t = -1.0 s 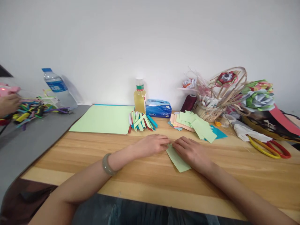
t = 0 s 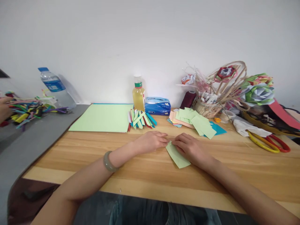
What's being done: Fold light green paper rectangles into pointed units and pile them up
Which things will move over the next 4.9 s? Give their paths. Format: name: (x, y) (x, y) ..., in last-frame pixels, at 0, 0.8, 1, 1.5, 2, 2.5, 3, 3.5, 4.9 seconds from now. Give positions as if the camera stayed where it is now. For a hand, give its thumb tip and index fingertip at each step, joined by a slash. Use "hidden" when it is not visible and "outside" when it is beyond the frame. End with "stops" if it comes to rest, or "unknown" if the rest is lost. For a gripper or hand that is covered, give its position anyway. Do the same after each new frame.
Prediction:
light green paper with pointed folded ends: (178, 156) (178, 156) (178, 155) (179, 148) (177, 140) (176, 139) (176, 138) (177, 139) (179, 155)
left hand: (162, 145)/(168, 146) (165, 146)/(168, 145) (162, 145)/(168, 146) (160, 141)/(170, 139) (167, 151)/(172, 149) (170, 151)/(168, 151) (171, 150)/(172, 149) (173, 151)/(172, 148) (165, 148)/(172, 147)
right hand: (175, 144)/(173, 146) (178, 144)/(172, 144) (183, 146)/(174, 146) (187, 155)/(183, 156) (182, 148)/(179, 150) (179, 145)/(180, 149) (179, 145)/(180, 149) (185, 149)/(177, 150) (179, 142)/(177, 143)

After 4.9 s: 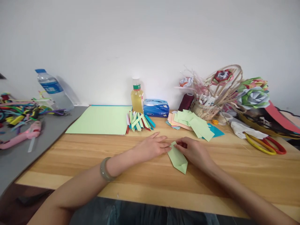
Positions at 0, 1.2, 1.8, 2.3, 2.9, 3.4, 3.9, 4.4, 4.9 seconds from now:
light green paper with pointed folded ends: (178, 157) (177, 160) (177, 156) (175, 145) stops
left hand: (163, 151)/(170, 150) (164, 152)/(172, 151) (163, 150)/(169, 149) (166, 151)/(163, 151) (169, 149)/(167, 151) (168, 147)/(167, 150) (167, 146)/(166, 149) (168, 145)/(164, 147) (167, 145)/(164, 146)
right hand: (177, 144)/(176, 145) (177, 151)/(174, 151) (197, 153)/(189, 153) (186, 149)/(181, 144) (184, 147)/(183, 150) (183, 145)/(183, 150) (183, 145)/(184, 148) (183, 144)/(185, 147) (188, 144)/(187, 146)

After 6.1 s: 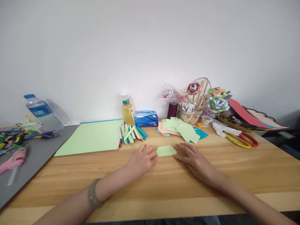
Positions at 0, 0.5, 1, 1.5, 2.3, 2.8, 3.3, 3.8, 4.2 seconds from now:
light green paper with pointed folded ends: (166, 151) (168, 156) (168, 163) (167, 163) (166, 160) stops
left hand: (155, 159)/(155, 157) (166, 169)/(171, 162) (161, 165)/(161, 165) (159, 168)/(159, 168) (159, 163)/(159, 158) (159, 160)/(159, 164) (158, 159)/(159, 163) stops
right hand: (184, 158)/(172, 156) (173, 176)/(171, 176) (178, 161)/(171, 157) (177, 164)/(172, 162) (177, 160)/(174, 162) (175, 157)/(175, 161) (173, 155)/(174, 160) (171, 156)/(173, 159) (170, 156)/(175, 157)

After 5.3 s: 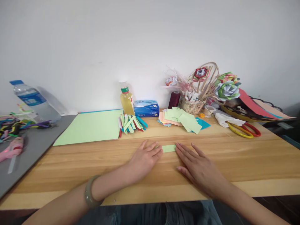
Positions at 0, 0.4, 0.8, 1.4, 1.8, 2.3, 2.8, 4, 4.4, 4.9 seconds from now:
left hand: (155, 158)/(163, 153) (156, 158)/(162, 152) (152, 159)/(159, 153) (164, 150)/(161, 152) (159, 145)/(161, 147) (158, 144)/(159, 146) (165, 150)/(170, 150) (165, 151)/(162, 154) (164, 152)/(163, 153) (160, 146)/(159, 148)
right hand: (178, 166)/(174, 150) (161, 181)/(159, 149) (178, 171)/(172, 148) (173, 150)/(169, 149) (172, 143)/(168, 145) (173, 143)/(172, 146) (179, 143)/(177, 144) (179, 149)/(175, 151) (177, 151)/(175, 152) (174, 144)/(176, 149)

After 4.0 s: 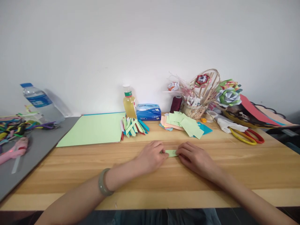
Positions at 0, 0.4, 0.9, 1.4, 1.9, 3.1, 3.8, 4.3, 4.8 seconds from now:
light green paper with pointed folded ends: (171, 153) (171, 153) (167, 152) (169, 151) (168, 152) (172, 148) (171, 150) (170, 143) (154, 134)
left hand: (167, 155)/(164, 158) (166, 156)/(165, 158) (161, 150)/(161, 153) (161, 149)/(158, 149) (159, 154)/(160, 154) (172, 167)/(172, 152) (159, 164)/(162, 153) (159, 149)/(164, 145) (137, 125)/(136, 125)
right hand: (181, 154)/(177, 156) (179, 156)/(177, 157) (176, 149)/(178, 153) (179, 148)/(181, 151) (182, 158)/(175, 156) (176, 172)/(171, 148) (184, 170)/(179, 148) (186, 166)/(184, 146) (195, 142)/(193, 131)

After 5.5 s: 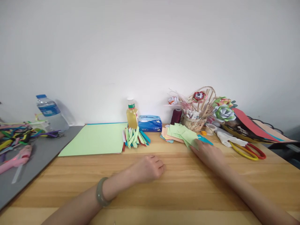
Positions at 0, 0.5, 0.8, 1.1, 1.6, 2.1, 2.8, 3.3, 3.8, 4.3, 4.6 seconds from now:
light green paper rectangle: (190, 138) (170, 160) (167, 164) (171, 171) (172, 172) (172, 173) (173, 173) (173, 173) (172, 170) stops
left hand: (161, 169)/(162, 168) (167, 169)/(170, 158) (162, 169)/(160, 172) (162, 171)/(163, 177) (160, 174)/(162, 174) (159, 172)/(161, 173) (159, 172)/(162, 174) (159, 173)/(162, 175) (159, 170)/(162, 172) stops
right hand: (193, 145)/(196, 146) (182, 165)/(172, 162) (175, 169)/(170, 169) (179, 167)/(177, 171) (182, 169)/(183, 170) (182, 167)/(184, 170) (182, 168)/(183, 172) (183, 168)/(184, 173) (181, 165)/(183, 169) stops

